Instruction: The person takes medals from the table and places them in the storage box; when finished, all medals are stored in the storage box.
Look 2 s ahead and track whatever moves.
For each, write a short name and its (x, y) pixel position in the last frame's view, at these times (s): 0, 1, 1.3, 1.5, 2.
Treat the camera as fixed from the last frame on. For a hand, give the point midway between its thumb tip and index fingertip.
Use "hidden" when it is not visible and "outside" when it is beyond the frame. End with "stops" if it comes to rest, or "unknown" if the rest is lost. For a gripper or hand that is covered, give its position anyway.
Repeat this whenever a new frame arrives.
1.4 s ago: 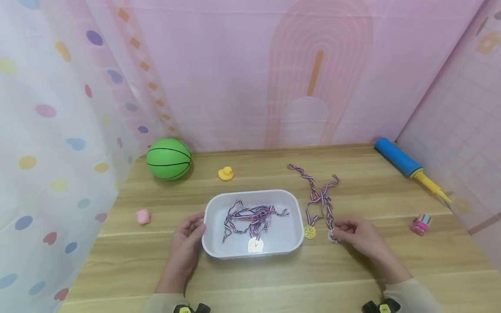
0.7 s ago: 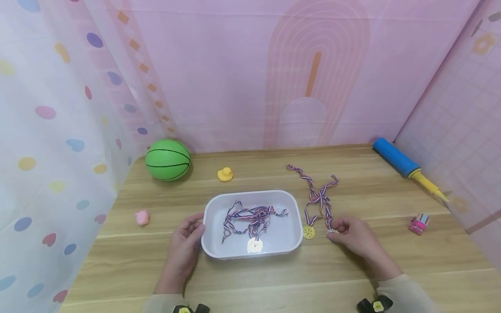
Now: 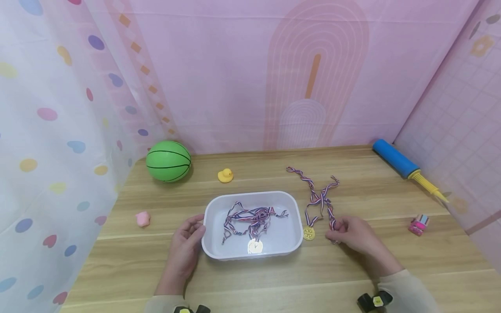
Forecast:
silver medal with striped ribbon: (335, 238) (343, 226) (350, 203) (352, 190) (369, 164)
right hand: (318, 232) (324, 215) (330, 190) (334, 177) (346, 153)

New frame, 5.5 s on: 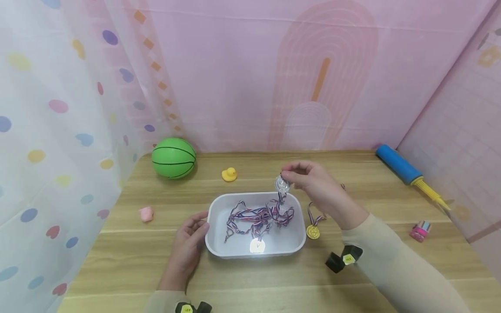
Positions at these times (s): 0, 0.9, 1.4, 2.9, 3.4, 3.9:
silver medal with striped ribbon: (282, 184) (254, 218) (255, 241) (258, 247) stops
right hand: (271, 173) (243, 209) (241, 229) (260, 225) (305, 222) (305, 227)

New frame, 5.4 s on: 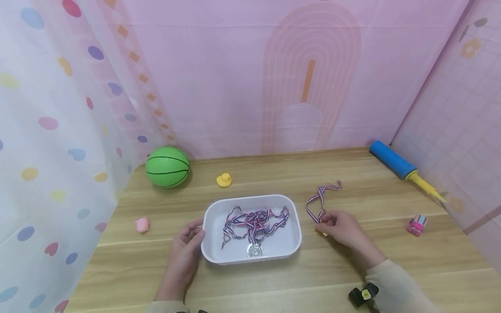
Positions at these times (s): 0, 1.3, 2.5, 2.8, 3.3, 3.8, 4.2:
gold medal with striped ribbon: (323, 231) (325, 231) (328, 218) (329, 209) (333, 189) (314, 184) (280, 184)
right hand: (305, 224) (310, 223) (314, 207) (314, 198) (316, 179) (299, 173) (268, 172)

